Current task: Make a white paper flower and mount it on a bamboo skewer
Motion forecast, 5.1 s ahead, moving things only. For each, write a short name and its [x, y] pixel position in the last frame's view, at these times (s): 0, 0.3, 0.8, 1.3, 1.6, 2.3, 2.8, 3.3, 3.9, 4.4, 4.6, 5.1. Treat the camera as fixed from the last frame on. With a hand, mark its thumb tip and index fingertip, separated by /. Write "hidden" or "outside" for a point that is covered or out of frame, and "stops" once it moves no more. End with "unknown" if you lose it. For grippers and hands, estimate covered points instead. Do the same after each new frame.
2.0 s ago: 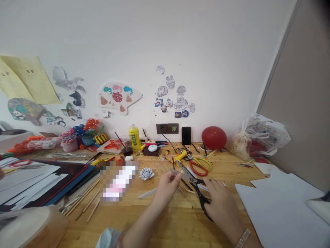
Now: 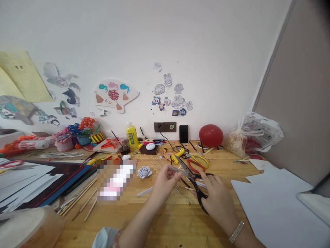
right hand: [199, 188]/[198, 170] [201, 189]/[198, 170] [204, 193]/[198, 172] [203, 190]/[199, 172] [203, 190]/[198, 170] [206, 189]/[199, 174] [199, 190]/[197, 170] [204, 191]/[198, 172] [207, 190]/[198, 174] [204, 191]/[198, 170] [204, 193]/[198, 169] [205, 194]/[199, 170]

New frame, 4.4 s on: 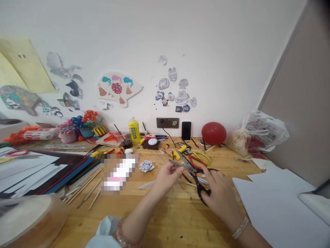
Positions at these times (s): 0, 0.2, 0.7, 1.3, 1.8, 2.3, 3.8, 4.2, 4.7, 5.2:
right hand: [205, 186]/[200, 166] [206, 188]/[201, 165] [207, 190]/[202, 166] [206, 189]/[202, 167] [209, 188]/[203, 170] [209, 187]/[201, 173] [205, 187]/[201, 166] [207, 186]/[203, 171] [206, 183]/[204, 167] [205, 186]/[203, 163]

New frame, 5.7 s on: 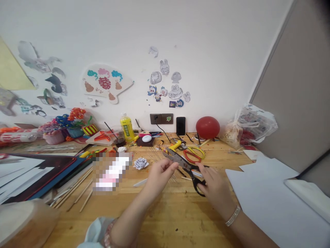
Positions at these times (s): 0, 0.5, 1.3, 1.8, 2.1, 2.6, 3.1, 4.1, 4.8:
left hand: [179, 162]/[171, 174] [180, 165]/[175, 173] [178, 163]/[169, 174] [178, 162]/[173, 174] [178, 161]/[180, 166] [178, 162]/[176, 165] [179, 161]/[175, 170] [178, 160]/[177, 162] [178, 162]/[178, 167]
right hand: [202, 179]/[195, 163] [197, 180]/[196, 158] [198, 182]/[195, 162] [199, 178]/[195, 163] [201, 177]/[195, 163] [196, 180]/[195, 159] [197, 183]/[195, 158] [194, 180]/[200, 157] [199, 184]/[196, 162]

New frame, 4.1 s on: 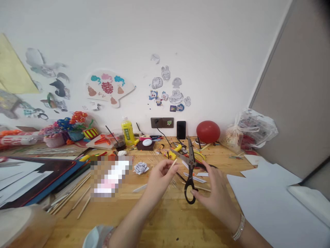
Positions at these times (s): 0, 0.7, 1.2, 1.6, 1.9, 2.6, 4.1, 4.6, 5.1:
black-handled scissors: [191, 167] [190, 174] [190, 173] [189, 174] [189, 174] [192, 172] stops
bamboo skewer: [172, 166] [174, 167] [174, 169] [175, 169] [173, 168] [169, 172] [167, 181] stops
left hand: [179, 165]/[178, 167] [180, 167]/[179, 172] [179, 167]/[171, 177] [179, 167]/[172, 178] [178, 166]/[172, 176] [182, 167]/[179, 165] [180, 167]/[177, 177] [182, 168]/[177, 178] [181, 167]/[179, 175]
right hand: [195, 186]/[201, 162] [200, 190]/[197, 167] [200, 190]/[196, 167] [202, 189]/[197, 168] [202, 187]/[197, 168] [200, 184]/[197, 164] [204, 187]/[200, 163] stops

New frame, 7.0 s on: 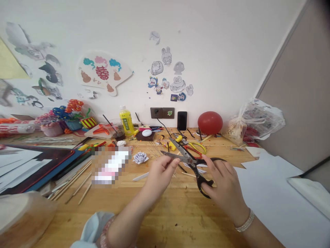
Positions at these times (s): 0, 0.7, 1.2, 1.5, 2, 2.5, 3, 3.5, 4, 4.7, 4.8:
left hand: [179, 158]/[168, 171] [180, 159]/[169, 173] [179, 159]/[170, 173] [179, 159]/[167, 172] [180, 159]/[174, 173] [181, 156]/[175, 155] [181, 158]/[177, 168] [182, 158]/[180, 164] [183, 159]/[178, 167] [182, 159]/[178, 163] [181, 158]/[177, 163]

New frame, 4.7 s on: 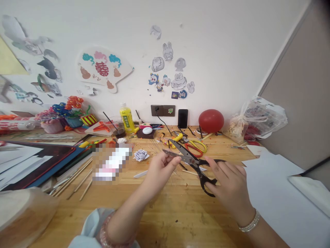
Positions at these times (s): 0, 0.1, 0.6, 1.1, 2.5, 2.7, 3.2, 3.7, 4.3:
left hand: [183, 156]/[179, 161] [183, 156]/[179, 161] [180, 155]/[175, 162] [180, 155]/[174, 163] [181, 156]/[173, 169] [181, 157]/[174, 172] [182, 156]/[181, 166] [174, 157]/[180, 167] [180, 158]/[176, 173]
right hand: [211, 174]/[204, 157] [210, 173]/[204, 157] [211, 172]/[204, 157] [208, 174]/[203, 157] [203, 171]/[203, 155] [204, 172]/[203, 157] [206, 171]/[203, 158] [200, 171]/[204, 152] [202, 172]/[204, 156]

